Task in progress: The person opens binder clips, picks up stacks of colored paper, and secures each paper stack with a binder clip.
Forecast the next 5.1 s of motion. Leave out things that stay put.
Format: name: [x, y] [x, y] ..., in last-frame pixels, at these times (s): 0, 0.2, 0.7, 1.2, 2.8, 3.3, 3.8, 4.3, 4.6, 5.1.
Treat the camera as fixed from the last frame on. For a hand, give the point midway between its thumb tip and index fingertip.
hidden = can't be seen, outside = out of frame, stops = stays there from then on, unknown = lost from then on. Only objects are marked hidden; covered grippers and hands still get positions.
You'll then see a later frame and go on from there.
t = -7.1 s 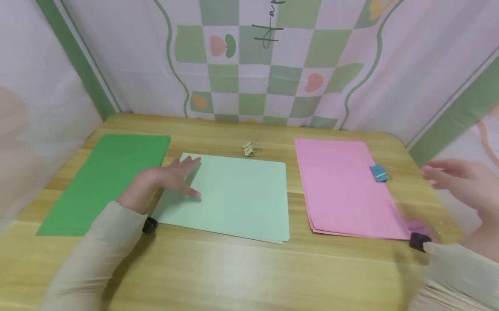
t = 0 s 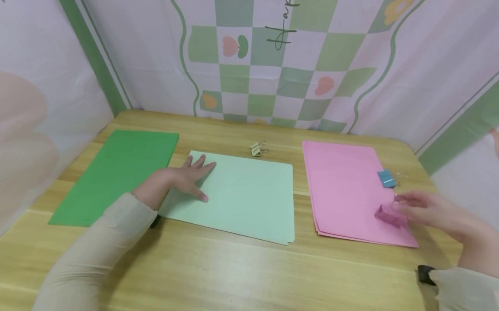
pink binder clip: [391, 215] [391, 216] [391, 222] [387, 214] [394, 174] [381, 174] [370, 167] [360, 160] [353, 155] [339, 151]
right hand: [405, 203] [405, 205] [405, 211] [406, 205] [423, 168] [411, 166] unknown

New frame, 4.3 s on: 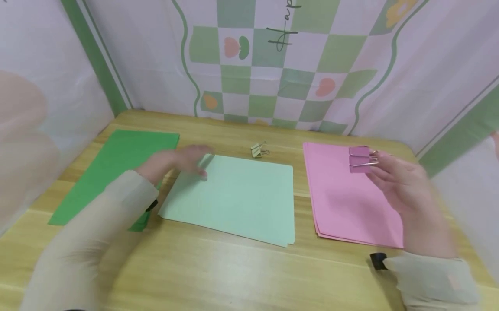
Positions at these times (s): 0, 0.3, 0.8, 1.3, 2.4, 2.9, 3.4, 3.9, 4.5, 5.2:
pink binder clip: [360, 162] [354, 157] [340, 153] [336, 154] [337, 153] [338, 154] [336, 154] [337, 154] [335, 154] [331, 155]
light green paper stack: [234, 198] [234, 198] [234, 198] [234, 197] [236, 192] [234, 191] [230, 192] [232, 202] [237, 203] [220, 189]
left hand: [222, 162] [221, 153] [217, 159] [215, 162] [212, 159] [209, 157] [205, 157] [200, 172] [201, 172] [181, 158]

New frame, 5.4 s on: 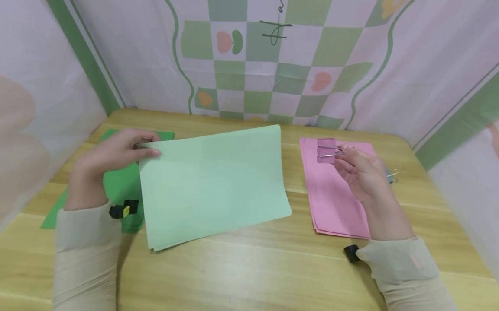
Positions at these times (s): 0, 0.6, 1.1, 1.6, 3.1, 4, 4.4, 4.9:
pink binder clip: [327, 151] [319, 151] [309, 153] [306, 155] [300, 157] [293, 166] [293, 173] [291, 176]
light green paper stack: [213, 186] [215, 186] [218, 184] [220, 185] [229, 184] [225, 186] [225, 192] [225, 195]
left hand: [171, 155] [167, 153] [166, 151] [167, 151] [177, 150] [177, 152] [181, 155] [184, 158]
right hand: [350, 147] [342, 150] [335, 151] [331, 151] [324, 153] [316, 166] [314, 174] [312, 176]

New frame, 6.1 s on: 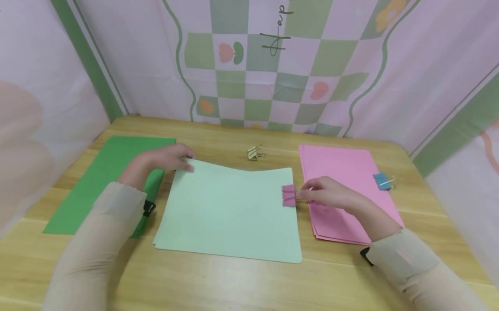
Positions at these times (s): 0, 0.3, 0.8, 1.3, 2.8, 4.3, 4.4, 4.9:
left hand: [205, 169] [204, 169] [203, 168] [202, 165] [172, 151] [167, 164] [167, 165] [168, 168]
right hand: [308, 195] [313, 196] [312, 196] [310, 194] [305, 167] [286, 143] [284, 143] [275, 146]

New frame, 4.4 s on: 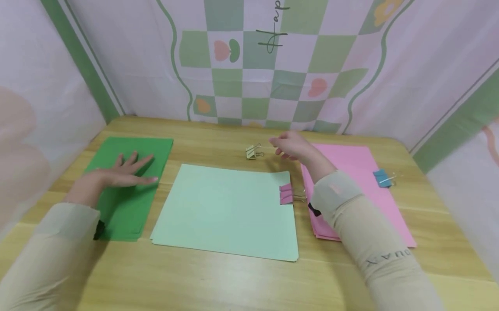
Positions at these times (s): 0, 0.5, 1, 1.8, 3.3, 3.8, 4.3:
pale yellow binder clip: [251, 152] [251, 152] [251, 152] [252, 152] [256, 152] [254, 141] [256, 146]
right hand: [282, 142] [273, 145] [268, 146] [268, 148] [271, 146] [269, 144] [272, 148]

